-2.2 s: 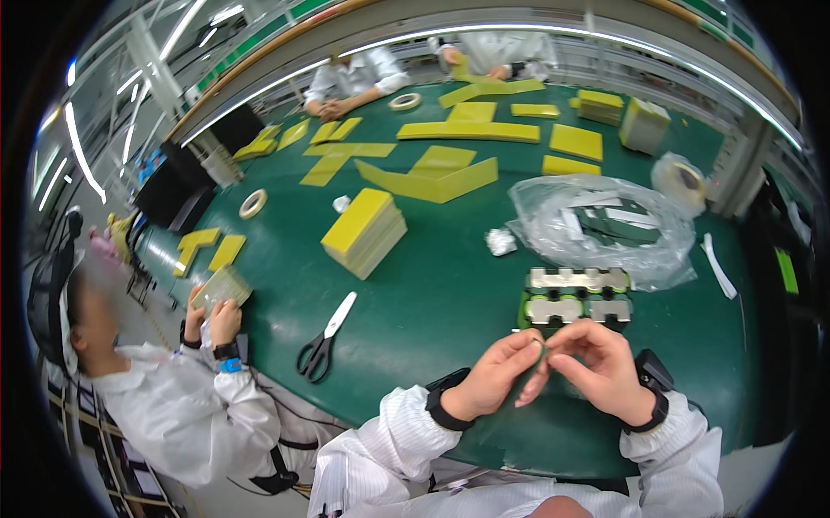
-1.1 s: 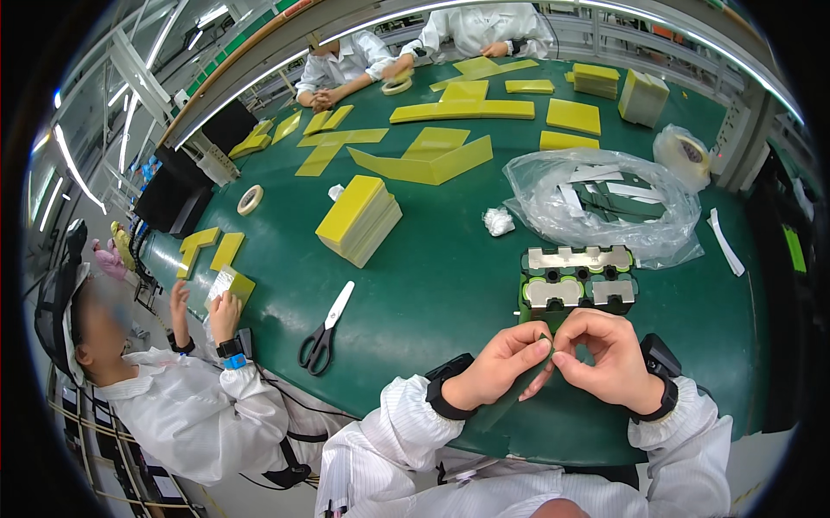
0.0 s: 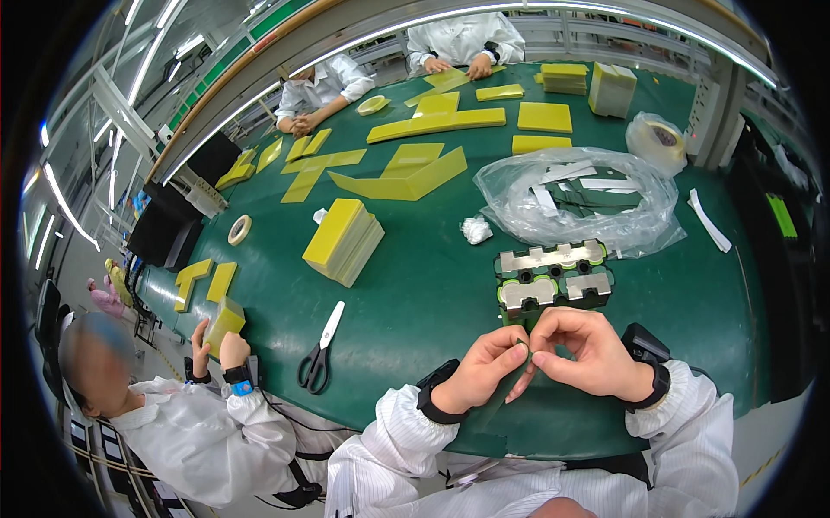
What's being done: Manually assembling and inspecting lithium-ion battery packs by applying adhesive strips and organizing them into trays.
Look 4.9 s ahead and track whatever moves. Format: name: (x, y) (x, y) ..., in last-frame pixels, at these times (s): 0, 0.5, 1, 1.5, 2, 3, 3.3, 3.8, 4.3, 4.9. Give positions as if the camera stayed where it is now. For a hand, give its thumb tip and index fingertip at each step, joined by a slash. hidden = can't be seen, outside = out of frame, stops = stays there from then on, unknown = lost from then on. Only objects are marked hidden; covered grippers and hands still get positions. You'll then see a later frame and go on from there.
left hand: (518, 345)/(525, 359) (516, 356)/(523, 367) (512, 345)/(520, 353) (514, 352)/(522, 360) (512, 354)/(522, 360) (522, 360)/(527, 364) (519, 360)/(527, 354) (522, 353)/(523, 311) (517, 356)/(527, 317) (519, 356)/(527, 319)

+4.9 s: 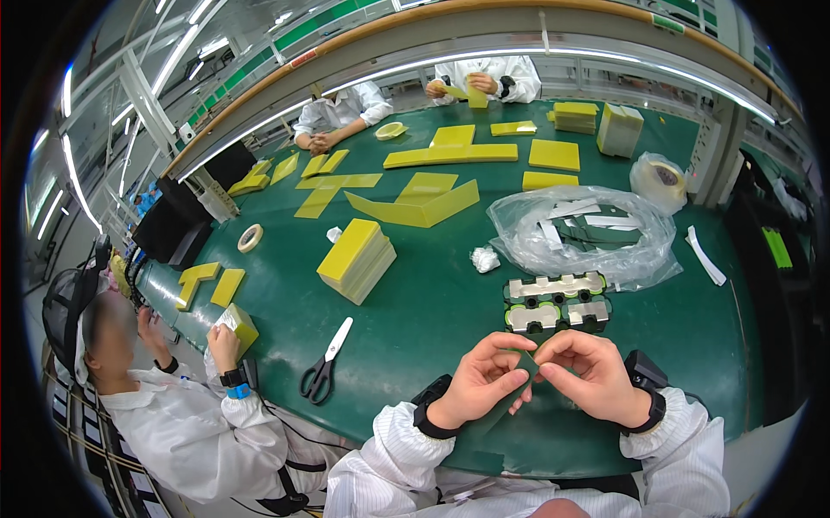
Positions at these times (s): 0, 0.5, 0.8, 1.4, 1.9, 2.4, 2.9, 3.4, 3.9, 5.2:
dark green adhesive strip: (511, 398) (520, 366) (519, 370) (509, 404) (535, 410) (533, 414) (536, 415) (532, 423) (531, 425) (576, 431)
left hand: (522, 374)/(531, 341) (526, 372)/(526, 344) (529, 371)/(526, 349) (516, 364)/(514, 354) (542, 395)/(530, 386) (538, 404)/(536, 391) (539, 406)/(536, 395) (532, 417)/(532, 401) unknown
right hand: (547, 369)/(540, 359) (543, 368)/(540, 358) (541, 365)/(542, 358) (543, 358)/(537, 355) (546, 378)/(543, 381) (544, 393)/(544, 393) (546, 398)/(544, 396) (545, 405)/(538, 394) (546, 406)/(539, 397) (598, 406)/(599, 382)

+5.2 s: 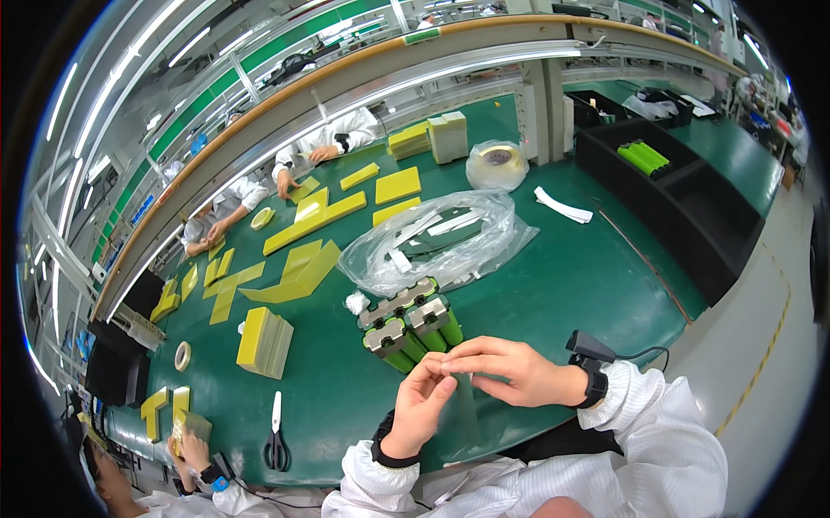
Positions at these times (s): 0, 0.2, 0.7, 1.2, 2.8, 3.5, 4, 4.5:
dark green adhesive strip: (464, 408) (475, 403) (348, 382) (474, 382) (421, 340) (421, 330) stops
white backing paper strip: hidden (486, 373) (563, 201) (560, 208) stops
left hand: (453, 382)/(452, 378) (462, 374)/(463, 371) (290, 376)/(306, 358) (463, 384)/(464, 375) (378, 362)/(373, 362) (374, 352)/(373, 350) stops
right hand: (473, 381)/(450, 363) (492, 378)/(484, 366) (583, 210)/(584, 209) (498, 370)/(502, 354) (470, 317)/(473, 318) (466, 303)/(467, 303) stops

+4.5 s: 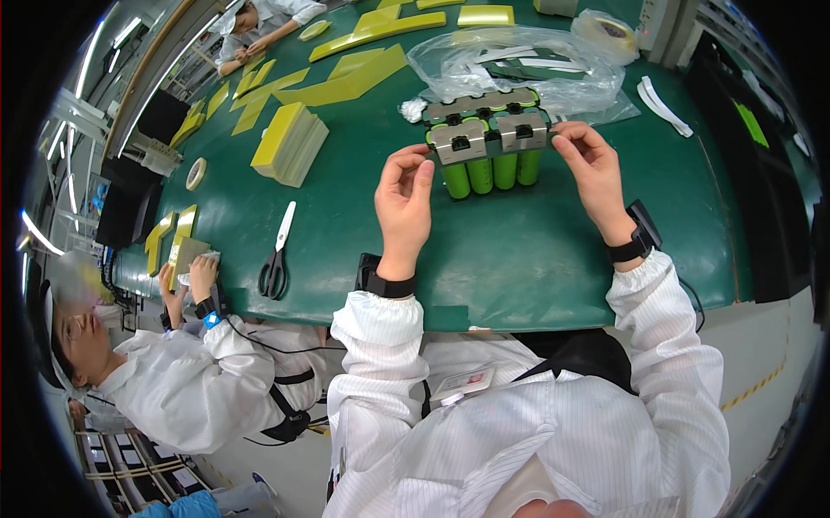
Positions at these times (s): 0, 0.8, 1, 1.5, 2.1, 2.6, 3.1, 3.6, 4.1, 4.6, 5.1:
green battery pack with metal tabs: (488, 140) (488, 140) (488, 140) (488, 140) (488, 140) (488, 142) (493, 141) (491, 139) (488, 143) (483, 178) (477, 173)
left hand: (430, 164)/(429, 161) (431, 163)/(429, 161) (430, 163)/(430, 162) (431, 159)/(432, 159) (420, 150)/(425, 143) (422, 154)/(428, 144) (410, 148)/(425, 125) (482, 161)/(437, 103) (476, 180)/(428, 123) (429, 175)/(439, 169) (456, 234)/(453, 178)
right hand: (558, 139)/(558, 141) (558, 140)/(558, 142) (558, 140)/(557, 141) (559, 136)/(557, 137) (557, 125)/(539, 128) (557, 131)/(540, 128) (563, 137)/(558, 116) (514, 154)/(518, 91) (528, 176)/(531, 111) (542, 201)/(549, 174) (501, 210)/(508, 145)

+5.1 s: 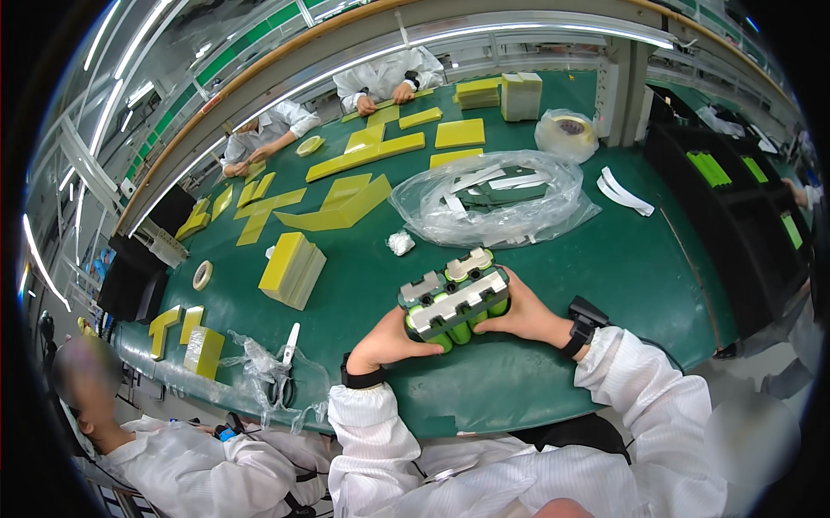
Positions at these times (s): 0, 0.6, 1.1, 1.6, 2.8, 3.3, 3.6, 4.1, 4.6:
green battery pack with metal tabs: (455, 299) (458, 277) (463, 275) (455, 270) stops
dark green adhesive strip: hidden hidden (496, 197) (556, 172) (428, 362) (427, 369) stops
left hand: (440, 354)/(436, 304) (447, 313)/(423, 274) (451, 316)/(425, 271) (384, 280)/(351, 253) (429, 324)/(429, 322) (431, 326)/(431, 321) (434, 327)/(436, 322) (430, 329)/(437, 326) (432, 334)/(435, 328)
right hand: (478, 330)/(480, 270) (514, 193)/(511, 179) (514, 192)/(517, 190) (540, 165)/(539, 155) (447, 325)/(441, 319) (446, 327)/(442, 321) (445, 329)/(442, 325) (443, 332)/(439, 326) (441, 338)/(443, 329)

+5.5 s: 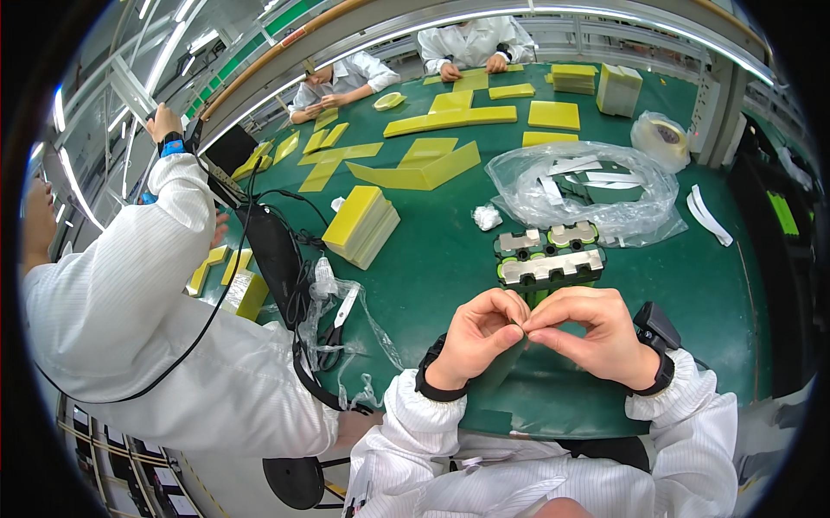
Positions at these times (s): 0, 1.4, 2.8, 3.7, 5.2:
dark green adhesive strip: (504, 370) (498, 374) (498, 375) (497, 378) (598, 322)
left hand: (518, 333)/(516, 323) (517, 340)/(511, 331) (517, 345)/(507, 336) (520, 352)/(511, 340) (518, 356)/(519, 349)
right hand: (536, 334)/(533, 325) (535, 346)/(532, 337) (536, 353)/(531, 342) (537, 351)/(537, 346) (725, 194)/(709, 182)

